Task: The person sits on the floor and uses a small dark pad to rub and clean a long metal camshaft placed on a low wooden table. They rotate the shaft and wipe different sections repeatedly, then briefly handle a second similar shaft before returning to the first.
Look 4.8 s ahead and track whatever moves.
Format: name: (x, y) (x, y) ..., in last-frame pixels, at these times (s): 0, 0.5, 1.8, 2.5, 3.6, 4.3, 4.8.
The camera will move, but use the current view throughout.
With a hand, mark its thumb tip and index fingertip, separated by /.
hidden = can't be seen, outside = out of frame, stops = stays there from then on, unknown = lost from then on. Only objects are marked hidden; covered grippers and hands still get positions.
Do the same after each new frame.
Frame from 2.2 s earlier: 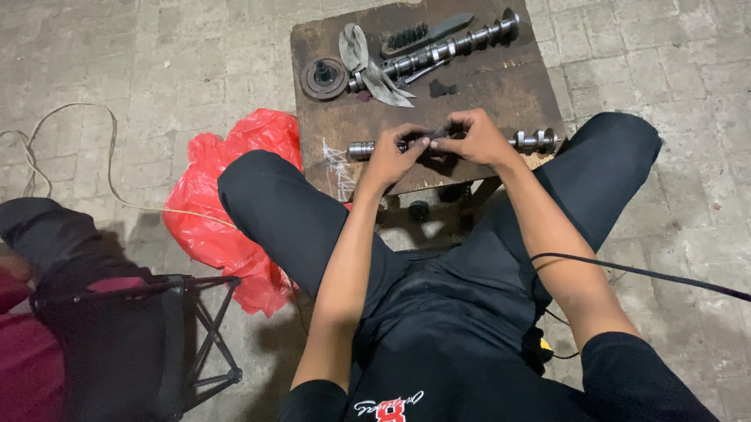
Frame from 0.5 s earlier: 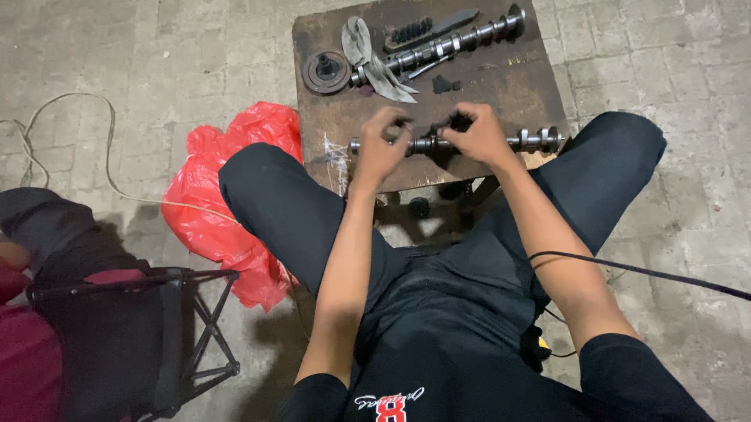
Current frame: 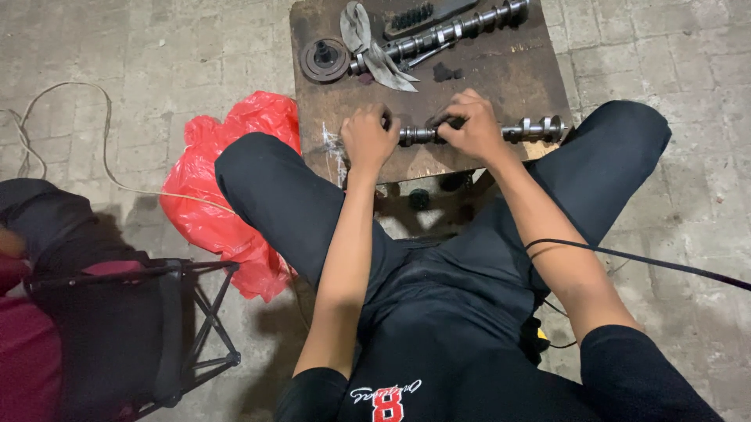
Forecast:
metal camshaft without a pulley: (455, 134) (457, 134) (454, 134) (423, 129) (420, 129) stops
small dark abrasive pad: (448, 122) (448, 125) (450, 122) (529, 97) (481, 124) (466, 127) (467, 128)
left hand: (394, 119)/(386, 117) (395, 120)/(387, 117) (397, 120)/(385, 110) (345, 103)/(338, 122) (357, 119)/(353, 121) (365, 117)/(360, 121) (398, 132)/(393, 116)
right hand: (439, 123)/(446, 126) (438, 130)/(443, 131) (439, 130)/(438, 125) (516, 103)/(514, 99) (470, 121)/(467, 116) (455, 127)/(455, 123) (457, 127)/(457, 121)

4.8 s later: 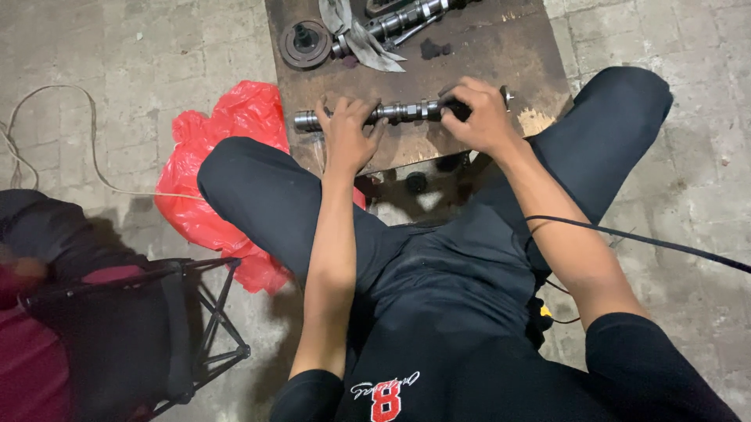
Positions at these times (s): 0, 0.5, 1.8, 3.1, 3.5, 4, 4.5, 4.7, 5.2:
left hand: (384, 118)/(378, 102) (385, 121)/(381, 102) (405, 120)/(390, 107) (402, 98)/(383, 105) (398, 98)/(381, 104) (404, 105)/(381, 110) (403, 108)/(385, 109) (404, 111)/(387, 107) (402, 121)/(388, 107)

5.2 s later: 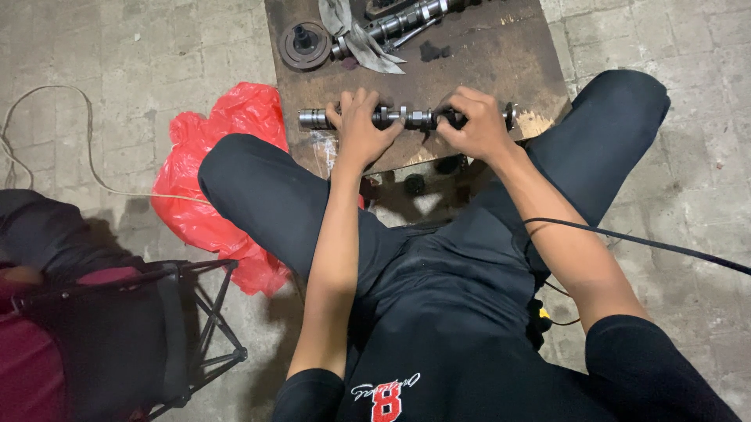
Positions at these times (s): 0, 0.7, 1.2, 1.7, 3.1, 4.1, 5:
small dark abrasive pad: (453, 117) (452, 117) (452, 115) (451, 115) (411, 114) (416, 108) (399, 108)
left hand: (401, 125)/(387, 111) (402, 126)/(384, 113) (402, 130)/(384, 112) (399, 131)/(381, 114) (390, 129)/(377, 113) (389, 128)/(376, 110) (381, 122)/(369, 114)
right hand: (440, 117)/(445, 116) (441, 116)/(446, 117) (438, 118)/(448, 116) (438, 116)/(444, 115) (398, 121)/(400, 115) (404, 112)/(403, 106) (397, 110)/(398, 107)

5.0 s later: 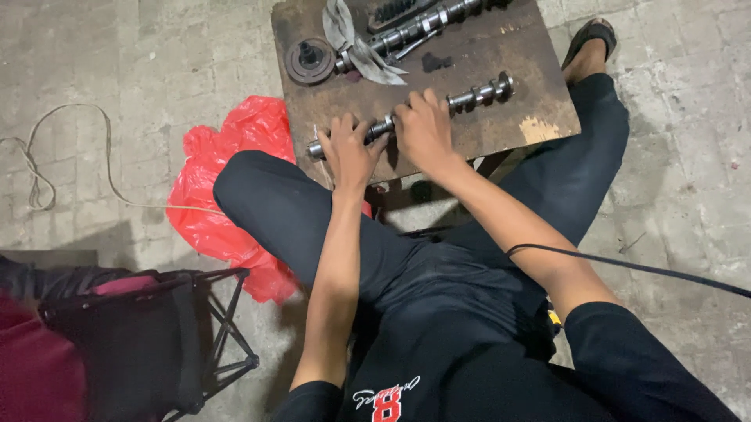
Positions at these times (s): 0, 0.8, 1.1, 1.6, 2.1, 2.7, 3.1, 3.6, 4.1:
small dark abrasive pad: (401, 120) (406, 106) (404, 104) (404, 106) (406, 110) (407, 110) (408, 112) (410, 109) (415, 108)
right hand: (399, 121)/(400, 119) (391, 111)/(398, 111) (390, 107)/(399, 102) (397, 111)/(405, 113) (397, 113)/(405, 112) (401, 112)/(406, 117) (397, 118)/(400, 117) (402, 114)/(406, 112) (401, 112)/(408, 111)

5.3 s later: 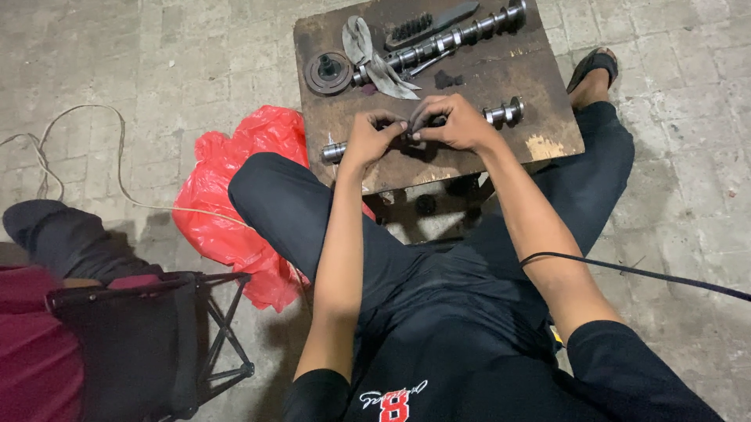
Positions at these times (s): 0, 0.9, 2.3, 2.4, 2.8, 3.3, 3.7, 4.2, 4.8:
left hand: (405, 124)/(406, 122) (408, 126)/(404, 121) (409, 136)/(405, 138) (408, 138)/(405, 142) (412, 141)/(404, 131) (414, 148)/(398, 118) (414, 145)/(400, 127) (411, 145)/(399, 122) (407, 150)/(399, 123)

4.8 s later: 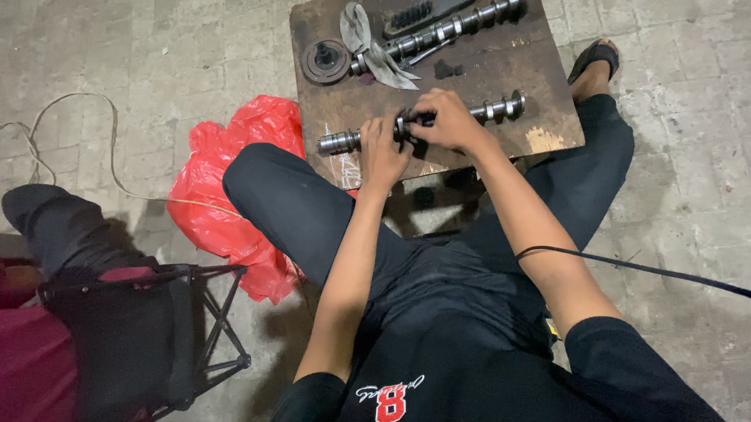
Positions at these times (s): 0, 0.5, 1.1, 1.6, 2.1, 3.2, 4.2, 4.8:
right hand: (410, 127)/(416, 125) (409, 126)/(411, 122) (411, 125)/(417, 121) (410, 119)/(421, 119) (408, 127)/(424, 124) (408, 129)/(417, 122) (410, 107)/(411, 108) (414, 124)/(411, 112)

